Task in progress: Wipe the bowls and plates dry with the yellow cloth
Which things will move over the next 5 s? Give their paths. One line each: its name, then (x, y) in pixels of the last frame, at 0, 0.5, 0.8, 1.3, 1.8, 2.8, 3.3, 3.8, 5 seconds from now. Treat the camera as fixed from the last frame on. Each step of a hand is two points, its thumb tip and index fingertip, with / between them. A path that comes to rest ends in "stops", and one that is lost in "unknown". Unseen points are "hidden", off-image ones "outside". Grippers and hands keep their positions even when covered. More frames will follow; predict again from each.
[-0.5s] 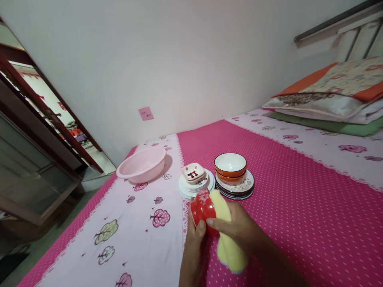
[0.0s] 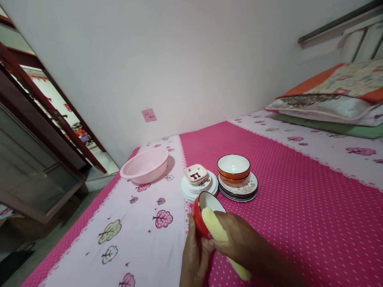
red floral bowl: (208, 214) (206, 214) (205, 216) (210, 216) (206, 216) (212, 216) (215, 217) (214, 217) (224, 226)
yellow cloth: (220, 234) (220, 234) (227, 234) (221, 233) (219, 233) (237, 232) (238, 232) (236, 233) (271, 189)
right hand: (212, 243)/(214, 238) (209, 243)/(205, 230) (210, 236)/(210, 231) (213, 240)/(214, 238) (216, 243)/(214, 238) (223, 238)/(215, 228) (219, 230)/(217, 227) (219, 232)/(218, 230) (257, 187)/(257, 177)

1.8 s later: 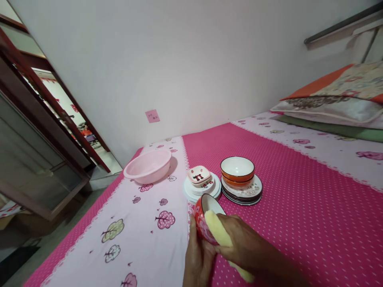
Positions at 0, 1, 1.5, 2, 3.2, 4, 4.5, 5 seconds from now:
red floral bowl: (209, 218) (215, 219) (218, 219) (218, 219) (228, 228) (228, 258) (218, 238) (227, 245)
yellow cloth: (223, 236) (241, 236) (243, 236) (241, 236) (278, 192) (230, 230) (241, 218) (232, 218)
right hand: (219, 246)/(217, 241) (227, 240)/(219, 230) (223, 232)/(221, 230) (223, 235)/(221, 232) (263, 190)/(263, 179) (229, 239)/(213, 217) (226, 219)/(218, 206) (224, 216)/(214, 203)

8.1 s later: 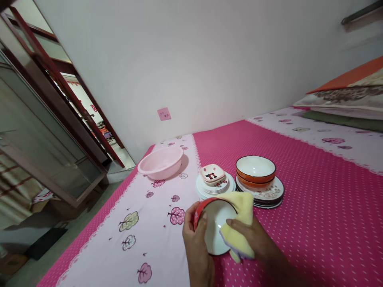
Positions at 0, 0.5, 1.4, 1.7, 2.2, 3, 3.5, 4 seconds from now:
red floral bowl: (217, 226) (227, 233) (223, 230) (217, 222) (222, 226) (234, 241) (221, 221) (227, 235)
yellow cloth: (241, 221) (250, 219) (245, 221) (239, 226) (247, 220) (245, 228) (244, 235) (248, 223)
left hand: (206, 213)/(198, 204) (223, 220)/(215, 207) (217, 217)/(208, 205) (206, 212)/(197, 203) (210, 214)/(200, 205) (234, 222)/(223, 210) (211, 217)/(200, 203) (224, 222)/(215, 205)
right hand: (224, 218)/(222, 214) (234, 218)/(235, 213) (229, 218)/(228, 214) (225, 218)/(220, 219) (230, 216)/(227, 214) unknown

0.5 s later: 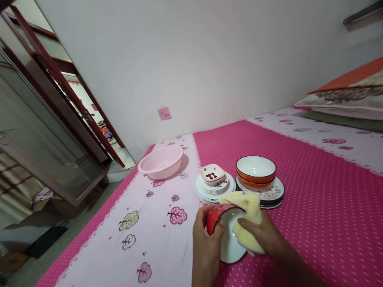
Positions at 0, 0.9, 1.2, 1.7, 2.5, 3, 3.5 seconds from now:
red floral bowl: (227, 233) (223, 229) (218, 221) (223, 226) (235, 241) (222, 220) (228, 235)
yellow cloth: (250, 218) (245, 220) (240, 225) (248, 219) (246, 228) (245, 234) (249, 222)
left hand: (223, 220)/(216, 207) (217, 216)/(208, 204) (207, 211)/(198, 202) (211, 213)/(200, 204) (234, 221)/(223, 209) (212, 216)/(201, 203) (224, 222)/(216, 205)
right hand: (235, 218)/(235, 212) (229, 218)/(229, 213) (226, 218)/(221, 218) (231, 215)/(227, 213) unknown

